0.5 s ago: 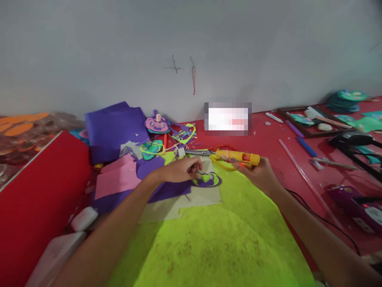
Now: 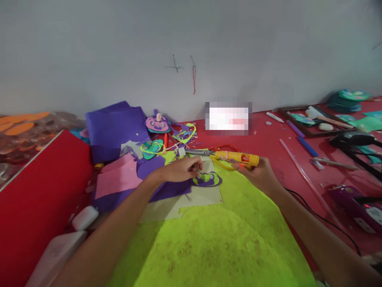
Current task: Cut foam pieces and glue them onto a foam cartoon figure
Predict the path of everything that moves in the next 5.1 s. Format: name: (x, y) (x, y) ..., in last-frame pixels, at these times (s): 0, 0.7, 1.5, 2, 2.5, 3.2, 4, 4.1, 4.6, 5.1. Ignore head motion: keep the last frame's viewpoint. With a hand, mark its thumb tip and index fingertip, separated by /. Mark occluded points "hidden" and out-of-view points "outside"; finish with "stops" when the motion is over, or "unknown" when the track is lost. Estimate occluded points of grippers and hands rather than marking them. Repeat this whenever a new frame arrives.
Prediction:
yellow hot glue gun: (239, 159) (238, 160) (241, 161) (239, 163) (237, 164) stops
right hand: (231, 163)/(231, 162) (230, 165)/(233, 167) (232, 167)/(230, 164) (230, 170)/(228, 167) (229, 172)/(226, 166) stops

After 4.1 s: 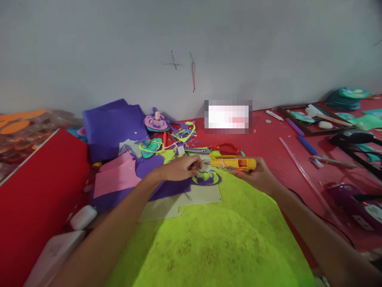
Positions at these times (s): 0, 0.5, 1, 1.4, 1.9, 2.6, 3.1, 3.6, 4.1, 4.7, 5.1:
yellow hot glue gun: (236, 163) (235, 164) (236, 165) (235, 164) (235, 164) (234, 166) (228, 174) (231, 171) (233, 169) (235, 167) (236, 166)
left hand: (197, 174)/(200, 169) (195, 174)/(200, 169) (197, 175)/(200, 169) (197, 175)/(200, 170) (197, 176)/(200, 170) (198, 175)/(199, 170) (195, 170)/(200, 171) (199, 165)/(203, 168) (199, 178)/(202, 178) (196, 158)/(191, 165) (196, 157)/(191, 163)
right hand: (227, 171)/(225, 165) (227, 172)/(225, 164) (227, 172)/(224, 164) (227, 173)/(225, 166) (227, 173)/(225, 167) (226, 174)/(227, 169) (225, 179)/(227, 176) (226, 178)/(227, 173) (226, 175)/(226, 170) (227, 172)/(226, 164) (228, 171)/(226, 162)

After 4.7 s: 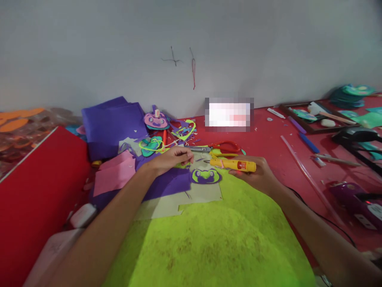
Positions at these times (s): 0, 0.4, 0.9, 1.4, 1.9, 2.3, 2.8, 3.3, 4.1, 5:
yellow hot glue gun: (236, 165) (236, 164) (234, 167) (232, 169) (231, 170) (231, 170) (230, 172) (228, 172) (228, 172) (242, 186)
left hand: (196, 156)/(191, 164) (196, 155)/(191, 162) (197, 155)/(194, 161) (197, 151)/(189, 158) (192, 145)/(184, 156) (194, 150)/(188, 157) (196, 155)/(187, 156) (193, 149)/(182, 159) (194, 151)/(188, 158) (194, 154)/(195, 143)
right hand: (228, 171)/(227, 163) (228, 169)/(227, 161) (227, 173)/(227, 167) (226, 174)/(227, 169) (226, 176)/(227, 170) (226, 176)/(226, 171) (226, 176)/(226, 171) (225, 177)/(225, 171) (225, 177)/(225, 171) (248, 188)/(236, 180)

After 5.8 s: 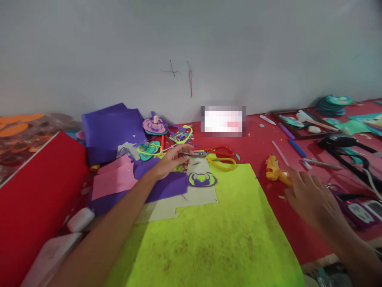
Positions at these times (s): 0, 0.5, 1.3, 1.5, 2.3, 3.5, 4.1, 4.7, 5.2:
left hand: (190, 158)/(192, 149) (189, 153)/(183, 163) (190, 155)/(183, 165) (190, 155)/(183, 166) (187, 151)/(177, 162) (187, 155)/(180, 163) stops
right hand: (288, 183)/(285, 169) (215, 153)/(216, 157) (208, 160)/(207, 149) (209, 160)/(207, 150) (209, 160)/(208, 151) (209, 160)/(208, 150) (207, 184)/(203, 170) (207, 190)/(207, 177) (204, 191)/(207, 175)

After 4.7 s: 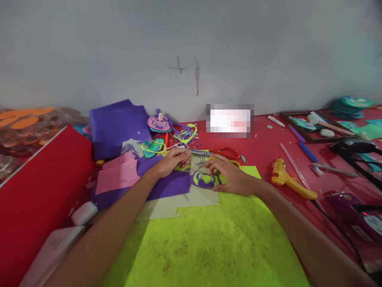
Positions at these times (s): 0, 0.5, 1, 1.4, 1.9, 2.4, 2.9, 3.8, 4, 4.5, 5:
purple and green foam cartoon figure: (206, 180) (207, 180) (206, 179) (206, 174) (208, 170) (208, 175) (202, 181) stops
left hand: (193, 154)/(185, 163) (192, 153)/(185, 164) (192, 153)/(184, 164) (193, 154)/(185, 164) (209, 168)/(212, 168) (202, 169)/(209, 174) (197, 160)/(200, 161) (187, 170)/(188, 167) (187, 161)/(191, 158) (181, 158)/(195, 153) (184, 157)/(192, 159)
right hand: (210, 191)/(210, 177) (207, 191)/(210, 175) (206, 191)/(209, 174) (208, 173)/(210, 164) (212, 166)/(213, 160) (218, 157)/(215, 159) (211, 167)/(213, 171) (213, 165)/(211, 168) (219, 161)/(215, 161) (222, 160)/(219, 154) (224, 158)/(219, 151)

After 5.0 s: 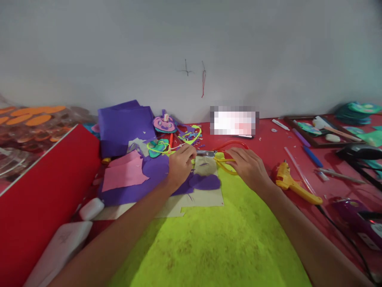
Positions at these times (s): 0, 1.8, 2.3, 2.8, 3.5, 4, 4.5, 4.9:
yellow-handled scissors: (217, 156) (217, 163) (218, 161) (218, 161) (227, 156) (232, 159) (235, 158) (235, 158)
pink foam sheet: (124, 171) (128, 171) (128, 171) (126, 167) (199, 164) (205, 160) (205, 144) (206, 141)
left hand: (189, 158)/(196, 160) (121, 169)/(129, 156) (118, 171)/(123, 158) (109, 157)/(119, 155) (203, 143)/(200, 148) (208, 132)/(205, 134) (208, 141)/(203, 136) (212, 143)/(205, 142)
right hand: (228, 160)/(223, 152) (219, 167)/(226, 163) (219, 167)/(225, 162) (219, 167)/(225, 163) (213, 164)/(217, 162) (216, 167)/(223, 165) (220, 163)/(225, 162) (218, 163)/(225, 161)

